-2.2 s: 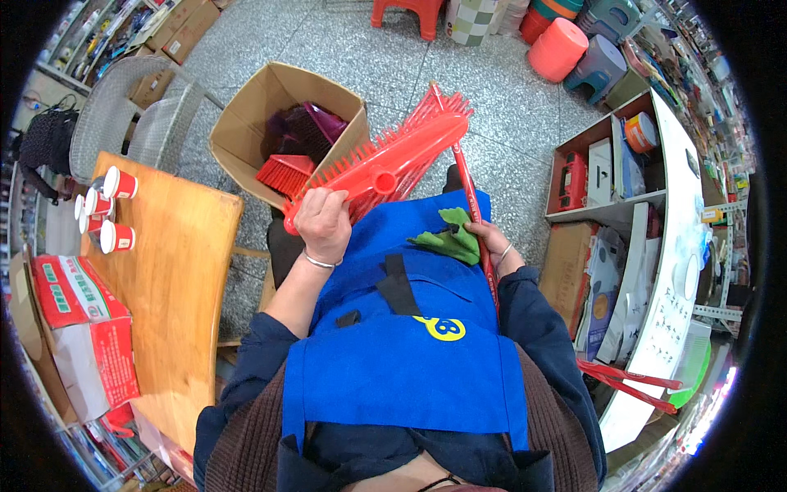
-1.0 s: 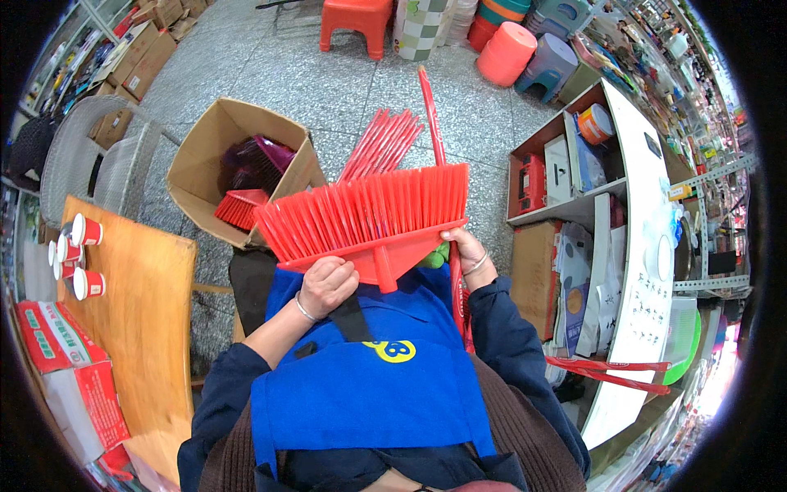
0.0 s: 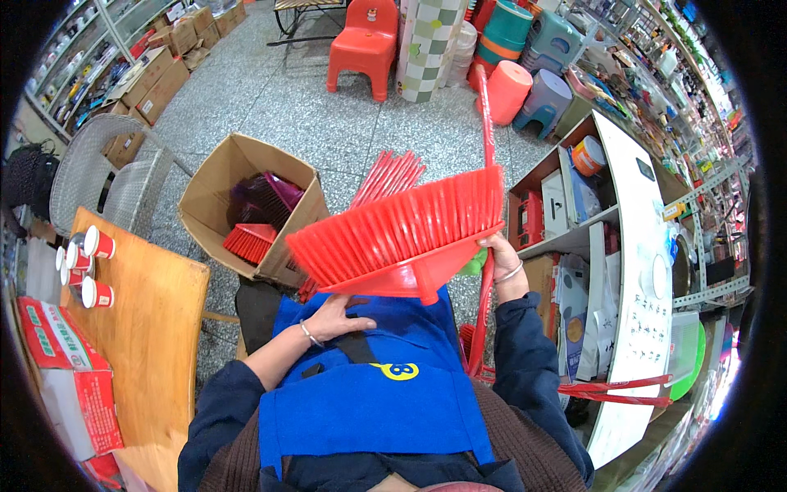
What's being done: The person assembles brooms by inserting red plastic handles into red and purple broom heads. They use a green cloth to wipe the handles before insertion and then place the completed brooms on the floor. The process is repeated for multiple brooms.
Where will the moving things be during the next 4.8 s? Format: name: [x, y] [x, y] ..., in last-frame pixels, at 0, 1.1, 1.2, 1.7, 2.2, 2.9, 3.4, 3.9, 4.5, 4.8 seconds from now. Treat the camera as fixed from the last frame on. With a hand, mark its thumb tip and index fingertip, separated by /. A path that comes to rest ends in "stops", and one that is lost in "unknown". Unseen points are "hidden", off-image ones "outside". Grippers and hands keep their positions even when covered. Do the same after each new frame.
red broom head: [400, 236] [223, 107] [226, 101] [233, 100] [235, 104] [242, 102] [300, 113] [294, 147] [317, 155] [337, 152]
red broom handle: [488, 264] [447, 229] [410, 234] [402, 226] [394, 238] [393, 252] [409, 267] [398, 269] [408, 275] [416, 283]
green cloth: [475, 263] [437, 328] [431, 330] [428, 327] [426, 327] [419, 331] [409, 324] [391, 275] [400, 267] [402, 319]
left hand: [369, 321]/[372, 290] [266, 111]/[301, 100] [260, 103]/[296, 93] [251, 101]/[287, 93] [258, 106]/[292, 103] [266, 122]/[294, 121] [320, 142]/[355, 152] [334, 167]/[359, 174] [357, 180]/[382, 192] [357, 182]/[392, 198]
right hand: [480, 241]/[470, 220] [446, 320]/[452, 308] [437, 330]/[443, 315] [435, 329]/[440, 316] [434, 327]/[438, 311] [417, 325]/[416, 311] [411, 307]/[397, 300] [391, 287]/[405, 263] [395, 280]/[412, 256] [409, 295]/[392, 289]

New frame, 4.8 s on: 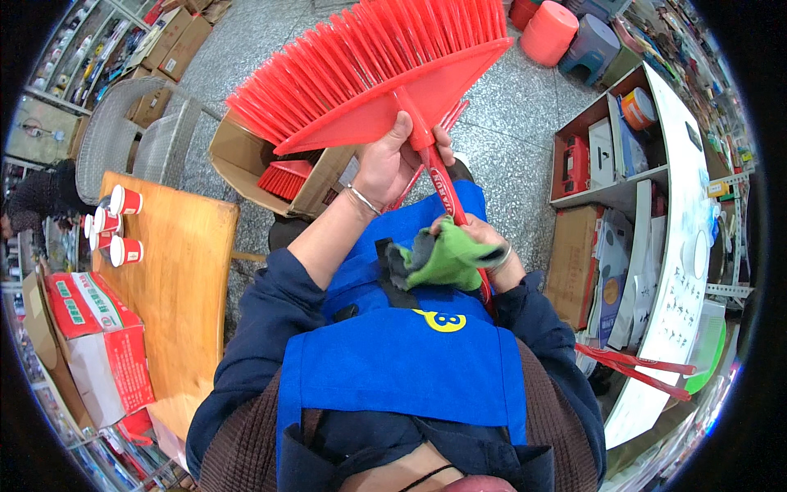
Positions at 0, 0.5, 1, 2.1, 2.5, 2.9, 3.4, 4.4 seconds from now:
red broom head: [371, 76] [344, 96] [322, 96] [347, 100] [328, 93] [330, 102] [329, 112] [307, 78]
red broom handle: [459, 219] [449, 221] [432, 218] [458, 230] [441, 216] [446, 229] [433, 194] [443, 230]
green cloth: [443, 258] [432, 221] [419, 221] [429, 240] [419, 216] [414, 243] [430, 194] [454, 204]
left hand: [395, 108]/[434, 125] [396, 120]/[420, 133] [365, 117]/[392, 132] [394, 126]/[430, 135] [390, 116]/[412, 131] [389, 124]/[415, 139] [407, 133]/[425, 147] [354, 101]/[367, 105]
right hand: [452, 232]/[434, 225] [433, 230]/[449, 205] [418, 229]/[430, 201] [439, 220]/[424, 210] [422, 217]/[435, 189] [421, 234]/[413, 215] [419, 205]/[435, 179] [431, 210]/[437, 197]

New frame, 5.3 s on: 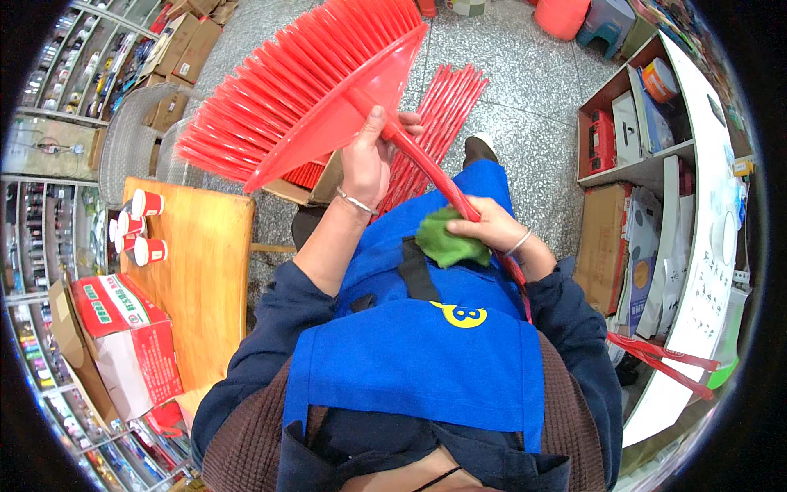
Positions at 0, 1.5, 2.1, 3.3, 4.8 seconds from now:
red broom head: [314, 92] [349, 126] [355, 128] [328, 103] [377, 123]
red broom handle: [467, 212] [469, 213] [481, 231] [460, 202] [487, 263]
green cloth: [449, 240] [437, 226] [439, 236] [440, 221] [517, 87]
left hand: [376, 108]/[407, 113] [431, 149]/[452, 150] [439, 156]/[461, 154] [401, 115]/[430, 124] [449, 177]/[462, 182]
right hand: [445, 227]/[445, 212] [431, 205]/[428, 190] [438, 212]/[430, 202] [442, 204]/[455, 200] [491, 109]/[489, 93]

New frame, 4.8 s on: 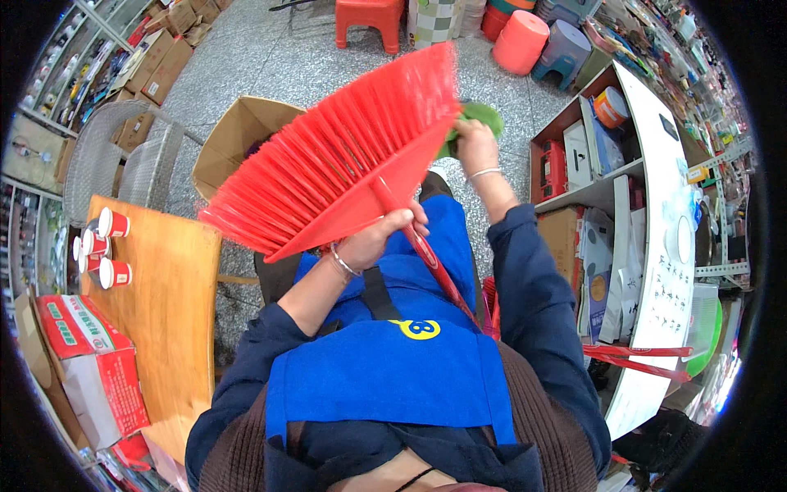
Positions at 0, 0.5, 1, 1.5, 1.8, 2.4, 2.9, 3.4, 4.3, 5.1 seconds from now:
red broom head: [344, 157] [342, 161] [315, 154] [403, 123] [406, 95] [326, 150] [342, 154] [307, 159] [236, 59] [100, 124]
red broom handle: [448, 285] [463, 291] [454, 284] [464, 260] [465, 247] [445, 278] [449, 292] [441, 273] [415, 229] [398, 137]
green cloth: [473, 123] [408, 176] [360, 244] [442, 237] [454, 239] [456, 175] [474, 147] [442, 184] [436, 259] [499, 323]
left hand: [410, 208]/[421, 213] [421, 207]/[423, 184] [402, 230]/[416, 207] [424, 205]/[423, 182] [409, 212]/[411, 186] [400, 180]/[397, 190] [411, 206]/[406, 213] [362, 170]/[367, 177] [260, 72]/[260, 87] [147, 43]/[149, 52]
right hand: [448, 145]/[446, 129] [403, 196]/[400, 179] [407, 212]/[396, 196] [438, 232]/[450, 216] [449, 228]/[444, 217] [459, 175]/[459, 154] [475, 132]/[477, 123] [459, 179]/[455, 163] [435, 271]/[447, 254] [503, 320]/[508, 301]

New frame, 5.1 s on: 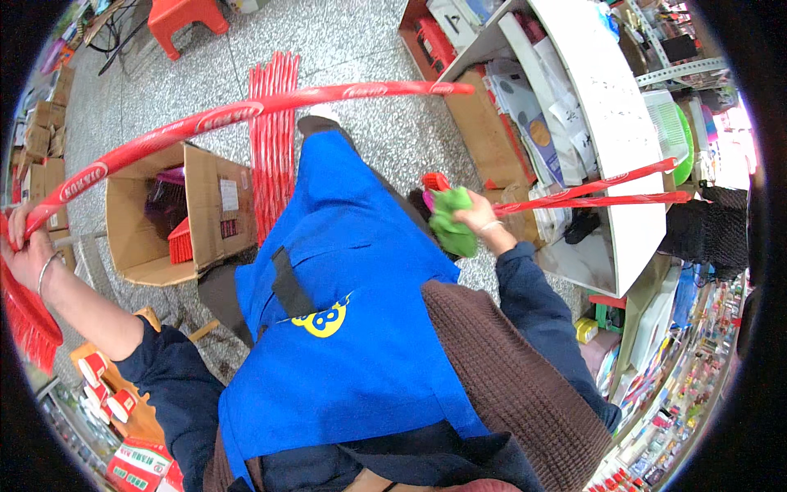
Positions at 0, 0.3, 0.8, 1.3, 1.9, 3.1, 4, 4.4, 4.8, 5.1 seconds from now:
red broom head: [25, 314] [35, 228] [51, 143] [353, 38] [403, 129] [413, 163] [423, 150] [427, 137] stops
red broom handle: [246, 109] [324, 86] [416, 64] [611, 120] [578, 119] [553, 140] [538, 142] [546, 139] stops
green cloth: [453, 221] [387, 159] [542, 171] [574, 125] [497, 132] [486, 156] [469, 166] [303, 228] [396, 187] [483, 172]
right hand: [454, 217]/[449, 195] [407, 152]/[381, 103] [599, 123]/[557, 87] [611, 109]/[601, 95] [511, 111]/[512, 116] [502, 134]/[501, 141] [481, 139]/[470, 143] [318, 222]/[309, 212] [414, 198]/[401, 186] [484, 179]/[487, 168]

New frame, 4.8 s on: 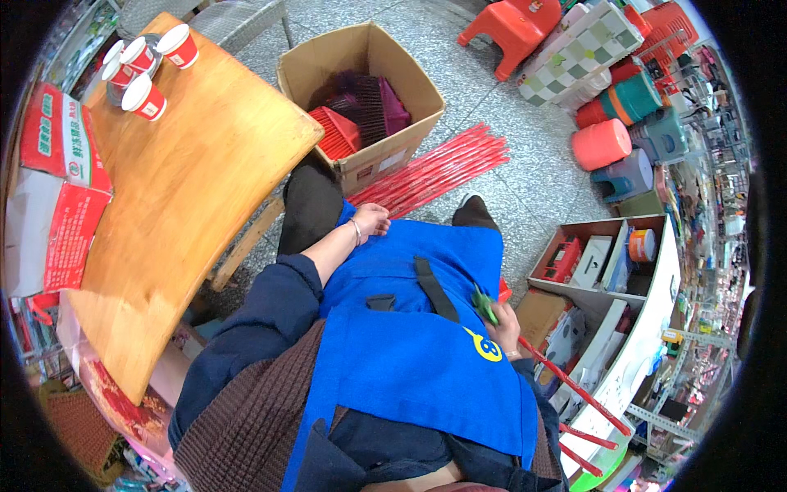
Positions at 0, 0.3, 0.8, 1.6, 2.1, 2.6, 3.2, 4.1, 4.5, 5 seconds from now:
green cloth: [484, 305] [515, 355] [492, 271] [461, 261] [457, 260] [455, 259] [475, 264] [394, 264] stops
left hand: [385, 214]/[385, 213] [389, 213]/[390, 212] [375, 212]/[375, 213] [372, 213]/[372, 213] [367, 216]/[368, 215] [366, 223]/[367, 220] [361, 233]/[363, 237] [400, 191]/[393, 176] [391, 186]/[386, 187] [386, 200]/[385, 186]
right hand: [483, 322]/[487, 308] [512, 358]/[518, 355] [490, 275]/[495, 268] [461, 264]/[461, 258] [457, 264]/[457, 256] [456, 263]/[454, 257] [485, 250]/[470, 250] [399, 263]/[399, 268] stops

